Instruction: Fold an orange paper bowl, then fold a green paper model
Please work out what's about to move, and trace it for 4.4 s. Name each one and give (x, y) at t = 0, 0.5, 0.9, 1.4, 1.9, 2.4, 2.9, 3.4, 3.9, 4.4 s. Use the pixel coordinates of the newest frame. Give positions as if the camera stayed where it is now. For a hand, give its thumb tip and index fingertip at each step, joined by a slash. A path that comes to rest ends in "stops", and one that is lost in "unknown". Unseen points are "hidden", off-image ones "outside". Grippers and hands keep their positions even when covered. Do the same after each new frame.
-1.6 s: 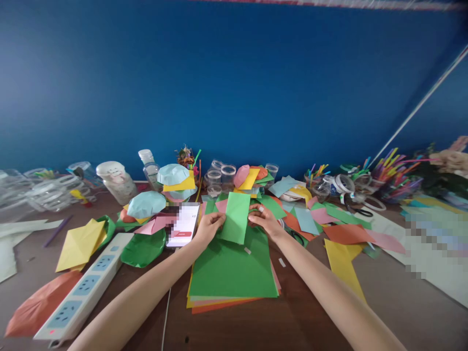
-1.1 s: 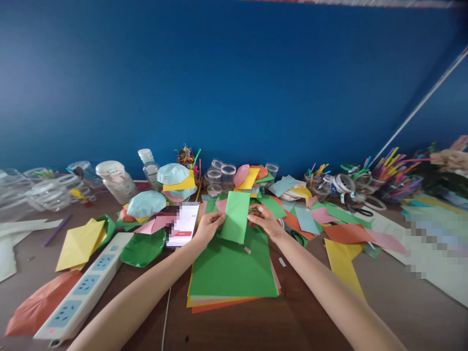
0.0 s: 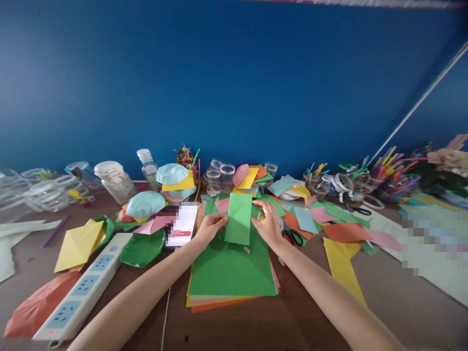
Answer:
left hand: (229, 218)/(229, 221) (230, 218)/(230, 222) (231, 220)/(230, 219) (232, 222)/(232, 216) (232, 221)/(231, 215) (230, 219)/(229, 213) (230, 219)/(230, 213) (231, 220)/(229, 211) (230, 220)/(227, 210) (229, 220)/(225, 213)
right hand: (254, 215)/(252, 203) (254, 217)/(247, 211) (253, 218)/(244, 214) (249, 221)/(243, 213) (252, 213)/(251, 208) (248, 213)/(251, 207) (248, 213)/(251, 207) (246, 217)/(247, 210) (246, 217)/(247, 208) (246, 215)/(249, 205)

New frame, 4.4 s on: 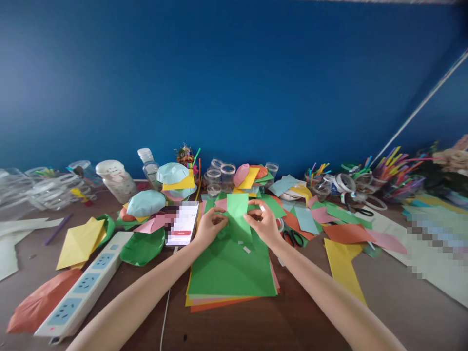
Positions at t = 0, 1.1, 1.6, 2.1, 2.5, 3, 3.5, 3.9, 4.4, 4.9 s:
left hand: (229, 220)/(225, 213) (231, 220)/(231, 218) (222, 215)/(226, 212) (223, 212)/(219, 208) (225, 213)/(219, 203) (224, 213)/(222, 208) (228, 217)/(225, 208) (228, 217)/(227, 210) (230, 219)/(231, 216) (230, 221)/(233, 220)
right hand: (246, 215)/(249, 205) (240, 221)/(241, 215) (249, 211)/(253, 206) (252, 209)/(256, 204) (247, 216)/(248, 207) (242, 226)/(241, 214) (248, 217)/(246, 209) (246, 217)/(245, 209) (243, 218)/(246, 210) (241, 219)/(243, 213)

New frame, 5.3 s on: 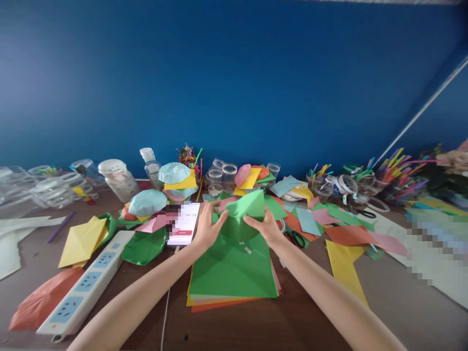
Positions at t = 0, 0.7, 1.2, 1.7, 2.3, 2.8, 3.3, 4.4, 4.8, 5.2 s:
left hand: (227, 212)/(224, 205) (228, 212)/(222, 218) (227, 214)/(218, 199) (228, 214)/(228, 212) (229, 214)/(229, 211) (225, 211)/(225, 209) (223, 210)/(223, 208) (230, 217)/(232, 216) (229, 216)/(232, 218) (231, 216)/(230, 220)
right hand: (246, 218)/(246, 210) (247, 216)/(249, 208) (248, 215)/(250, 206) (248, 214)/(251, 207) (253, 210)/(252, 205) (257, 206)/(253, 202) (256, 207)/(256, 202) (254, 207)/(258, 199) stops

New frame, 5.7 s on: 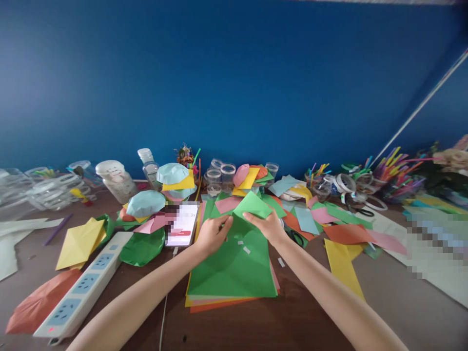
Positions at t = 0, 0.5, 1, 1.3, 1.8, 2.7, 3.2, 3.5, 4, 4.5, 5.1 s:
small green origami paper: (247, 214) (245, 221) (245, 220) (245, 220) (248, 217) (243, 211) (242, 209) (244, 211) (248, 228) stops
left hand: (232, 219)/(229, 231) (230, 219)/(231, 224) (228, 219)/(231, 222) (230, 220)/(231, 224) (235, 225)/(235, 225) (233, 219)/(235, 223) (236, 220)/(234, 220) (234, 220)/(234, 221) (235, 224)/(245, 219) (237, 223)/(242, 222) (237, 224)/(240, 224)
right hand: (245, 214)/(246, 210) (243, 218)/(245, 210) (243, 217)/(242, 216) (244, 216)/(245, 208) (244, 216)/(247, 208) (240, 220)/(242, 214) (239, 220)/(241, 215) (257, 206)/(260, 201) (248, 220)/(246, 208) (250, 217)/(247, 209) (252, 213)/(248, 208)

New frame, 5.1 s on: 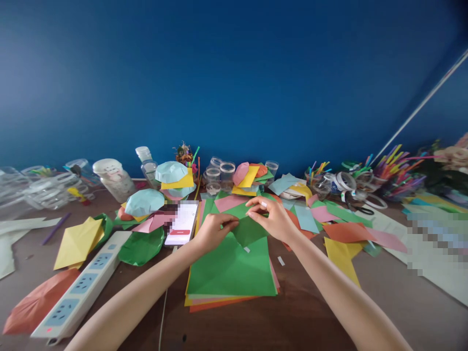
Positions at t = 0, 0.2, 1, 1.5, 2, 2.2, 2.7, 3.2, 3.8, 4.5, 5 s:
small green origami paper: (249, 229) (249, 228) (246, 227) (242, 225) (239, 229) stops
right hand: (252, 212)/(248, 206) (255, 210)/(251, 204) (255, 207)/(251, 203) (248, 215)/(246, 208) (245, 217)/(243, 212) (243, 220)/(241, 214) (242, 221)/(240, 213) (243, 220)/(240, 213) (245, 222)/(240, 217) (244, 220)/(239, 216) (243, 220)/(240, 211)

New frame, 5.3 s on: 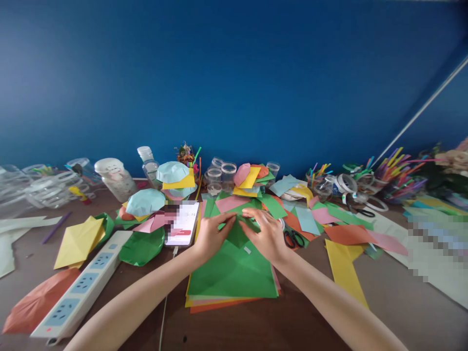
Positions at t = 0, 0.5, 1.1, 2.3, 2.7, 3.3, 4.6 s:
small green origami paper: (237, 233) (238, 234) (238, 232) (234, 210) (233, 210) (234, 211) (230, 218)
left hand: (233, 220)/(238, 215) (236, 219)/(239, 216) (240, 220)/(239, 216) (237, 217)/(233, 216) (237, 218)/(231, 217) (238, 221)/(233, 220) (231, 216)/(223, 224)
right hand: (244, 221)/(242, 213) (242, 224)/(238, 218) (244, 219)/(244, 212) (246, 214)/(250, 208) unknown

